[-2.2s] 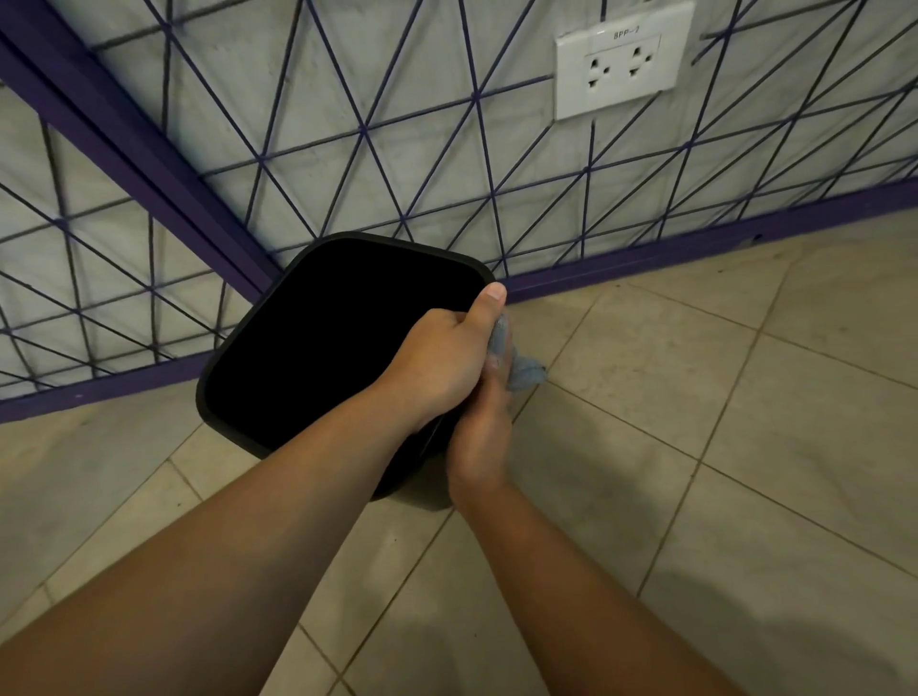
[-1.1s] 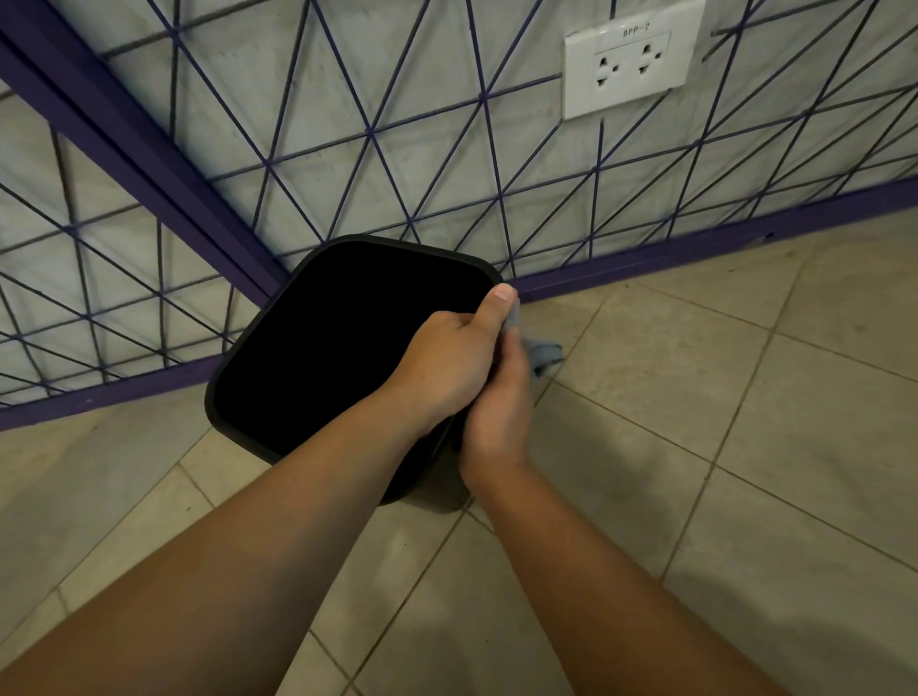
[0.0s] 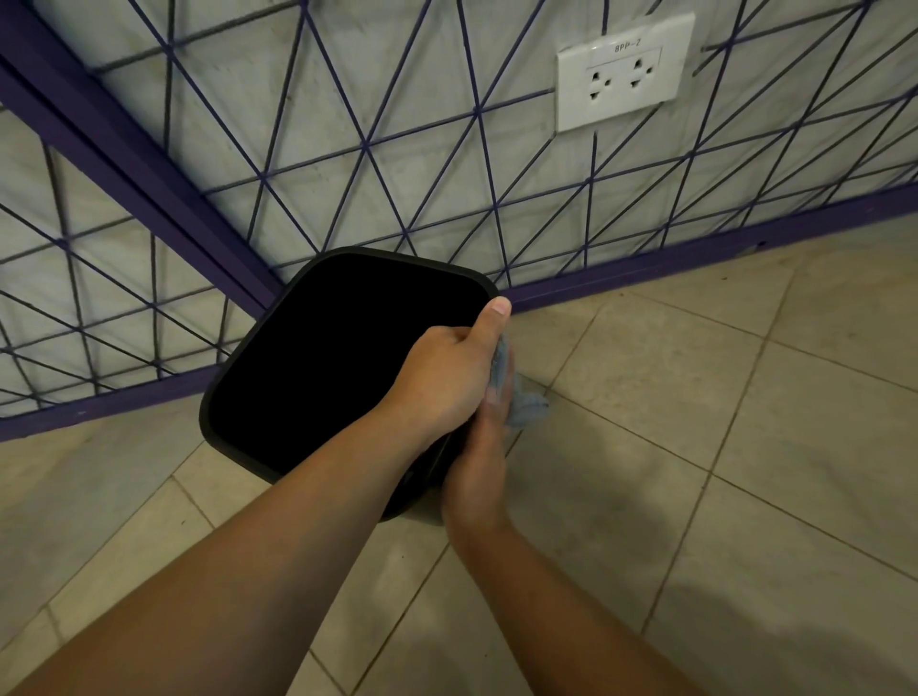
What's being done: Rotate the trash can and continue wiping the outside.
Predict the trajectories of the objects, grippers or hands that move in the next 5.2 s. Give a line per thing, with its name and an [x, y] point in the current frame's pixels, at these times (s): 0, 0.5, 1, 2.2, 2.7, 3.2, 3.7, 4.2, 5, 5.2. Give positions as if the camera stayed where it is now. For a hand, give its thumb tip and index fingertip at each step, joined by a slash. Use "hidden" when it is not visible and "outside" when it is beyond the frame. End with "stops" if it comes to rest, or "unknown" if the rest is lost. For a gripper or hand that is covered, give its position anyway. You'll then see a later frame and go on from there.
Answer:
gray-blue rag: [516, 397] [531, 398] [521, 401] [525, 382] [525, 392] [521, 390] [558, 393] [516, 417] [522, 400] [517, 423]
left hand: [504, 297]/[498, 376] [531, 312]/[520, 373] [517, 305]/[500, 373] [515, 307]/[511, 368] [513, 305]/[502, 367] [513, 299]/[503, 360] [510, 298]/[493, 364] [511, 307]/[481, 357] stops
right hand: [485, 367]/[491, 343] [506, 360]/[503, 329] [497, 372]/[496, 341] [493, 353]/[493, 317] [502, 358]/[501, 328] [501, 356]/[502, 320] [559, 388]/[558, 390] [500, 392]/[476, 389] [487, 378]/[489, 351] [495, 395]/[485, 379]

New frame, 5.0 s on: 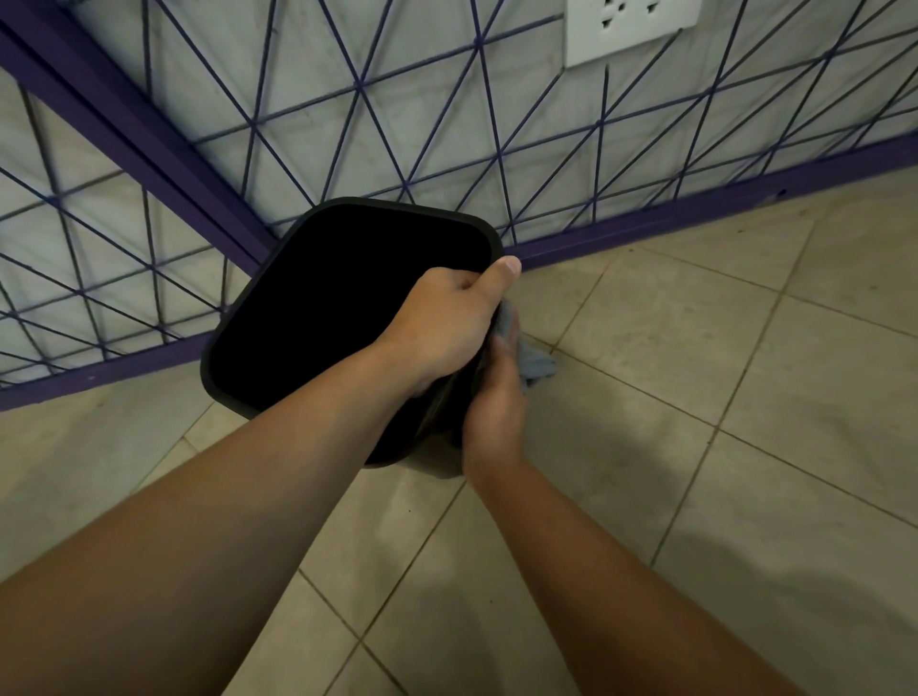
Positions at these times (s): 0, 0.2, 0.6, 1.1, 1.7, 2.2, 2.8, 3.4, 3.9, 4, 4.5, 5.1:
gray-blue rag: [526, 356] [522, 380] [520, 393] [514, 382] [520, 380] [507, 388] [520, 362] [522, 357] [519, 362] [522, 377] [539, 431] [512, 339]
left hand: [513, 255]/[490, 315] [513, 250]/[489, 308] [514, 253]/[480, 313] [515, 253]/[483, 316] [515, 254]/[479, 312] [515, 254]/[480, 311] [515, 254]/[482, 317] [515, 256]/[488, 325] [516, 256]/[493, 315] [514, 256]/[485, 316] [515, 253]/[500, 305] [511, 260]/[495, 333]
right hand: [491, 332]/[493, 308] [499, 352]/[490, 338] [494, 368]/[489, 355] [480, 360]/[492, 336] [492, 361]/[467, 347] [489, 379]/[495, 351] [488, 346]/[479, 326] [489, 337]/[484, 319] [488, 346]/[494, 325] [503, 356]/[489, 350] [540, 379]/[531, 383] [509, 353]/[491, 346]

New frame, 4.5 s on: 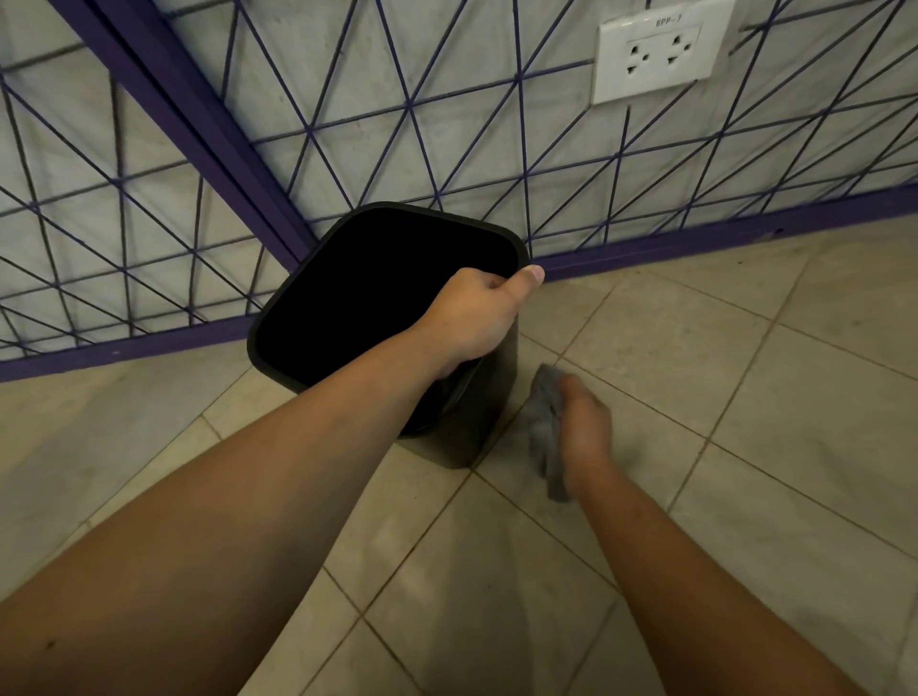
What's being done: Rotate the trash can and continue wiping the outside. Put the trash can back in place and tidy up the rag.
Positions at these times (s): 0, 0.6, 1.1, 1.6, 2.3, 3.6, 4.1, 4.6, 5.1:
black plastic trash can: [393, 327] [395, 326] [412, 320] [436, 328] [447, 271] stops
gray-blue rag: [545, 428] [525, 343] [550, 387] [568, 304] [629, 198] [704, 323] [692, 335] [708, 280] [661, 299]
left hand: [539, 262]/[519, 309] [535, 268]/[517, 331] [533, 217]/[535, 277] [368, 295]/[350, 251] [498, 155]/[498, 201] [665, 259]/[688, 267] [677, 283]/[664, 301] [677, 270]/[668, 248] [638, 311]/[628, 276]
right hand: [549, 380]/[541, 382] [521, 355]/[504, 348] [546, 351]/[542, 359] [508, 305]/[526, 301] [616, 176]/[616, 204] [747, 297]/[721, 295] [734, 292]/[721, 293] [738, 254]/[754, 226] [676, 304]/[691, 263]

